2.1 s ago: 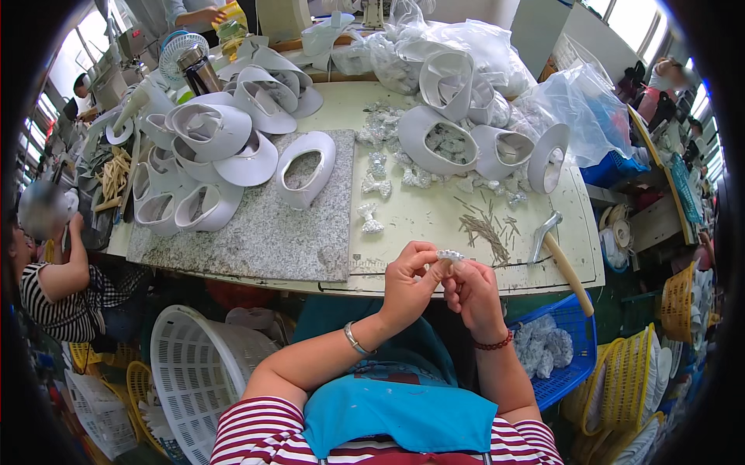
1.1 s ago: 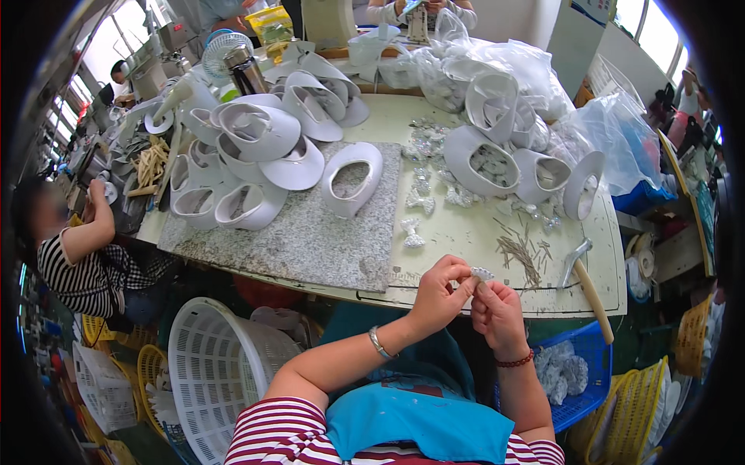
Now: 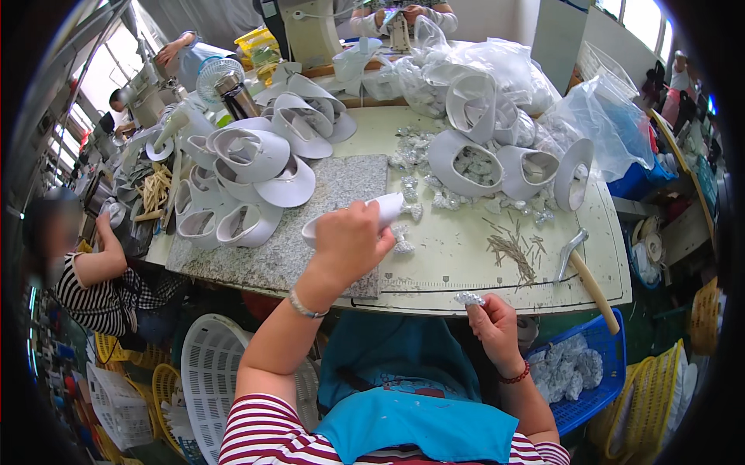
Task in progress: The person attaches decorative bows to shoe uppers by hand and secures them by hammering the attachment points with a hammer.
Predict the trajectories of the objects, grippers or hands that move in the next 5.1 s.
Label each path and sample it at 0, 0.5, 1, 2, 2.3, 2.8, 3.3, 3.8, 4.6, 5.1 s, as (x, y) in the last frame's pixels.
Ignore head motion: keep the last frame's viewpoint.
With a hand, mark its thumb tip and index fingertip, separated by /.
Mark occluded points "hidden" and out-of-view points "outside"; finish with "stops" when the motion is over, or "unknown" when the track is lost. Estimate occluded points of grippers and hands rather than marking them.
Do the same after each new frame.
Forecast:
silver glitter bow: (470, 300) (437, 290) (449, 295) (455, 317) (455, 314) (455, 308) (453, 303) (461, 310) (468, 309) (472, 317)
white shoe upper: (359, 216) (449, 282) (455, 290) (463, 311) (457, 315) (449, 320) (455, 308) (454, 302) (461, 302) (460, 305)
left hand: (384, 239)/(375, 215) (414, 282)/(437, 270) (426, 283)/(446, 284) (440, 304)/(455, 269) (442, 307)/(465, 281) (446, 318)/(453, 303) (444, 307)/(451, 296) (452, 310)/(459, 295) stops
right hand: (470, 307)/(468, 315) (442, 296)/(450, 286) (454, 304)/(462, 289) (464, 324)/(468, 310) (468, 321)/(469, 304) (469, 308)/(468, 292) (462, 312)/(470, 293) (469, 312)/(471, 294) (467, 315)/(472, 295) (468, 314)/(473, 301)

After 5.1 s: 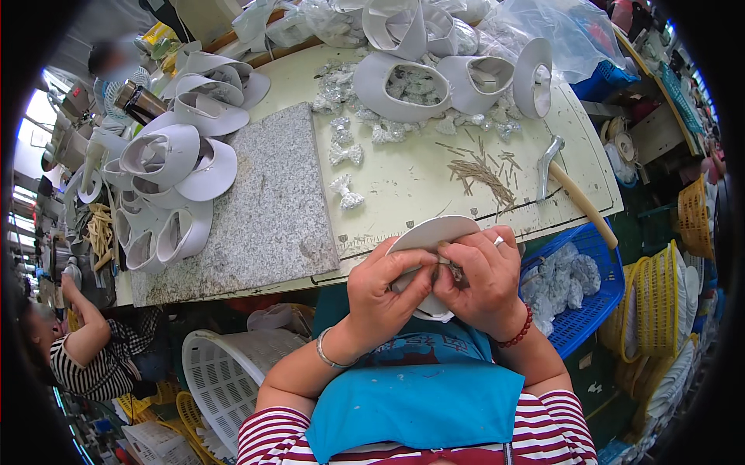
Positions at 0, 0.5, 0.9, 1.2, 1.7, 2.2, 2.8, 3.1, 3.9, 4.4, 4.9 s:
silver glitter bow: (452, 269) (452, 279) (454, 273) (455, 269) (456, 269) (465, 272) (471, 280) (475, 278) (465, 278) (457, 276) (462, 282)
white shoe upper: (432, 262) (431, 254) (435, 254) (438, 251) (438, 251) (453, 256) (461, 263) (466, 257) (449, 264) stops
left hand: (432, 268)/(433, 251) (418, 253)/(424, 242) (424, 259)/(430, 252) (426, 261)/(432, 252) (428, 269)/(434, 250) (438, 278)/(446, 253) (439, 293)/(454, 264) (440, 293)/(455, 266) (435, 273)/(445, 258) (442, 274)/(446, 255) (446, 273)/(450, 254)
right hand: (446, 265)/(447, 250) (447, 270)/(449, 258) (448, 264)/(449, 254) (450, 262)/(457, 261) (455, 260)/(462, 262) (455, 258)/(466, 261) (463, 268)/(468, 259) (460, 268)/(467, 261) (475, 284)/(464, 260) (463, 280)/(460, 261) (461, 283)/(466, 268)

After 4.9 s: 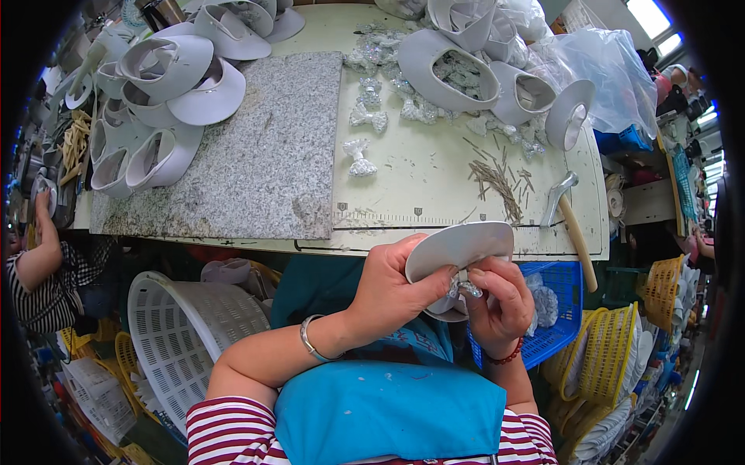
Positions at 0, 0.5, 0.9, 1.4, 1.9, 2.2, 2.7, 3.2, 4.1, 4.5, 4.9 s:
white shoe upper: (458, 260) (461, 264) (460, 263) (458, 267) (462, 267) (463, 263) (461, 258) (459, 262) (466, 279) stops
left hand: (451, 273)/(458, 254) (454, 275)/(459, 261) (454, 276)/(462, 259) (454, 274)/(462, 264) (452, 281)/(464, 267) (455, 279)/(468, 261) (455, 279)/(469, 255) (459, 279)/(468, 255) (456, 288)/(472, 267) stops
right hand: (459, 287)/(472, 274) (465, 289)/(475, 282) (463, 292)/(474, 281) (466, 292)/(471, 286) (466, 289)/(479, 283) (471, 287)/(484, 278) (472, 283)/(483, 270) (476, 284)/(486, 268) (471, 286)/(481, 278) (473, 291)/(482, 281) (471, 294)/(482, 286)

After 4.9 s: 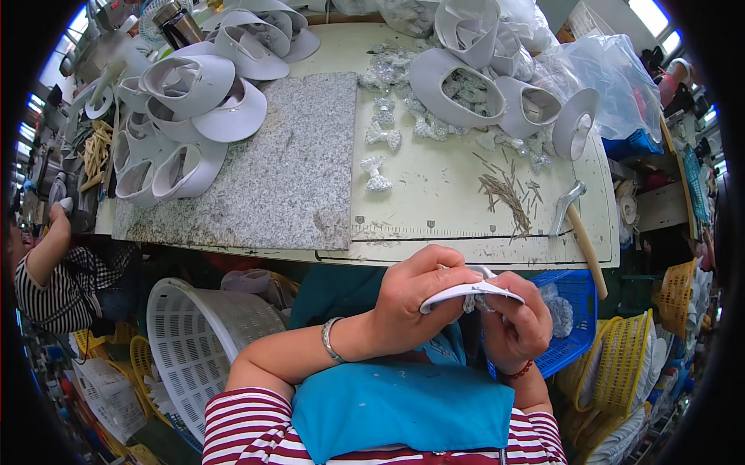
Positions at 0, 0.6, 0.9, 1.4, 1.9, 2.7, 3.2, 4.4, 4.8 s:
silver glitter bow: (476, 303) (467, 305) (462, 306) (460, 302) (464, 304) (470, 307) hidden hidden hidden
white shoe upper: (471, 291) (474, 292) (473, 293) (469, 289) (477, 299) (470, 296) (470, 295) (470, 288) (312, 197)
left hand: (469, 298)/(479, 275) (457, 308)/(465, 283) (458, 301)/(470, 280) (453, 298)/(471, 271) (459, 335)/(479, 297) (461, 301)/(473, 277) (461, 296)/(477, 277) (457, 292)/(469, 272) (316, 238)/(326, 217)
right hand: (480, 302)/(489, 293) (475, 316)/(501, 305) (473, 298)/(493, 272) (471, 297)/(483, 278) (474, 300)/(490, 286) (472, 296)/(482, 288) (474, 296)/(479, 285) (477, 286)/(478, 274) (574, 215)/(583, 200)

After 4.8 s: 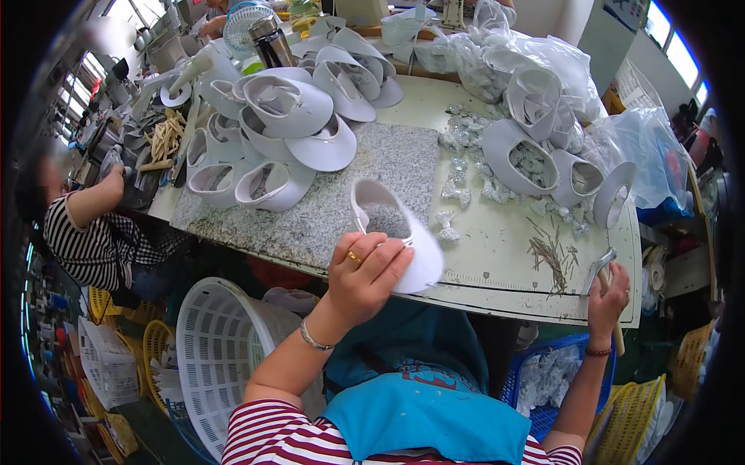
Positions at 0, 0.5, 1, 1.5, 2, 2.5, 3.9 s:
hammer with wooden handle: (605, 282) (607, 284) (462, 252) (453, 236) (446, 239) (454, 231) (459, 232)
left hand: (394, 269)/(408, 253) (389, 286)/(400, 258) (393, 290)/(403, 260) (396, 291)/(405, 260) (388, 285)/(400, 263) (393, 283)/(402, 262) (399, 258)/(397, 247)
right hand: (603, 278)/(613, 264) (604, 286)/(612, 268) (452, 265)/(451, 237) (448, 256)/(444, 237) (441, 254)/(435, 234) (447, 249)/(443, 235) (451, 246)/(448, 234)

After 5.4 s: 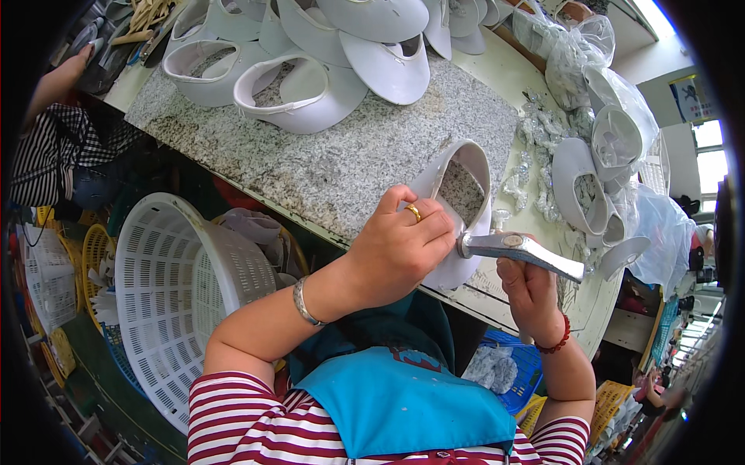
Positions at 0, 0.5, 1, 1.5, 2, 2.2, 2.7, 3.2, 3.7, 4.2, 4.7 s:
hammer with wooden handle: (517, 252) (518, 253) (514, 256) (505, 259) (509, 274) (497, 281) (498, 276) (509, 271) (498, 251) (519, 250) (555, 307)
left hand: (438, 249)/(448, 238) (442, 249)/(449, 238) (444, 246)/(448, 237) (434, 243)/(444, 235) (442, 243)/(448, 236) (447, 242)/(449, 232) (437, 235)/(443, 225) (426, 231)/(479, 205) (429, 235)/(496, 196) (428, 235)/(492, 186) (418, 250)/(456, 229)
right hand: (498, 263)/(495, 244) (498, 264)/(497, 243) (495, 264)/(496, 241) (484, 265)/(479, 244) (486, 276)/(492, 254) (478, 280)/(485, 258) (477, 278)/(488, 258) (485, 269)/(494, 243) (479, 253)/(483, 237) (492, 250)/(496, 227) (541, 305)/(548, 286)

